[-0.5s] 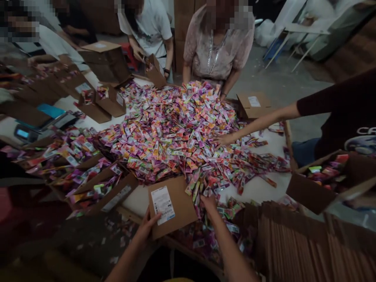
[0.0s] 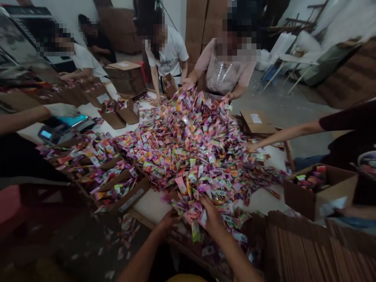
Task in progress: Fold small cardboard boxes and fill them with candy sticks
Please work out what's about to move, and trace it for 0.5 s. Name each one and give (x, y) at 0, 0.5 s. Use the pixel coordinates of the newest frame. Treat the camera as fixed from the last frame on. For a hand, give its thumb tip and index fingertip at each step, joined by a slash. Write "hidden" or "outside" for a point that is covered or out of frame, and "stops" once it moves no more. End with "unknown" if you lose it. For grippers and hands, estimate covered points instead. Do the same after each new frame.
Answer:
small brown cardboard box with white label: (181, 207) (186, 214)
left hand: (183, 219)/(182, 207) (178, 208)/(180, 186)
right hand: (196, 213)/(194, 197) (205, 216)/(205, 196)

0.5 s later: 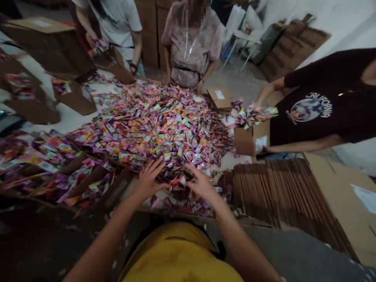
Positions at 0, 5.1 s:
small brown cardboard box with white label: (175, 186) (125, 189)
left hand: (167, 184)/(164, 166) (27, 187)/outside

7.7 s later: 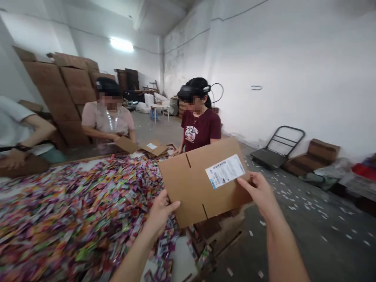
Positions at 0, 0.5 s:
small brown cardboard box with white label: (206, 182) outside
left hand: (180, 202)/(176, 187) outside
right hand: (239, 177)/(244, 173) (130, 262)/(135, 257)

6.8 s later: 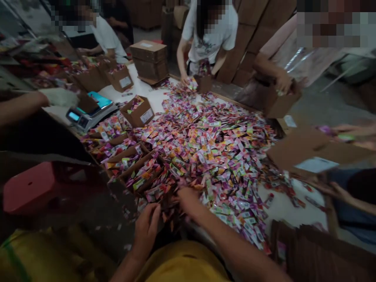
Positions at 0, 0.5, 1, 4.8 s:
small brown cardboard box with white label: (162, 196) (164, 190) (173, 199) hidden
open labeled cardboard box with candy sticks: hidden (235, 144) (244, 148) hidden
left hand: (158, 212)/(160, 211) (183, 207)/(184, 195) (194, 228)/(196, 228) (213, 229)/(210, 208)
right hand: (183, 202)/(180, 203) (248, 161)/(252, 156) (247, 160)/(249, 160) (259, 253)/(253, 246)

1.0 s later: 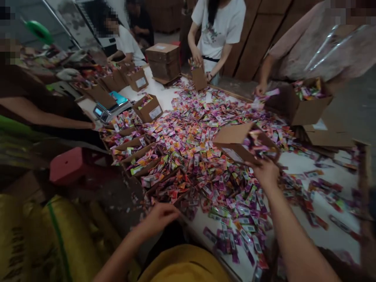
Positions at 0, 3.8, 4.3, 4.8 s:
left hand: (178, 214)/(181, 215) (200, 221)/(202, 202) (204, 212)/(207, 204) (198, 238)/(204, 229)
right hand: (248, 159)/(252, 159) (242, 254)/(240, 247) (216, 257)/(230, 239) (216, 254)/(214, 246)

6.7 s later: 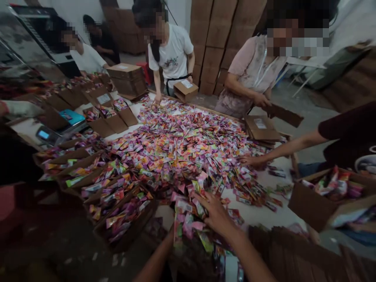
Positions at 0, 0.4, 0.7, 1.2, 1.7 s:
small brown cardboard box with white label: hidden (179, 222) (200, 208) (190, 206) (196, 208)
handful of colorful candy sticks: (193, 211) (180, 209) (201, 201) (191, 200) (197, 203)
right hand: (209, 216)/(197, 192) (190, 209)/(180, 204) (219, 209)/(217, 200) (194, 240)/(211, 219) (231, 217)/(232, 210)

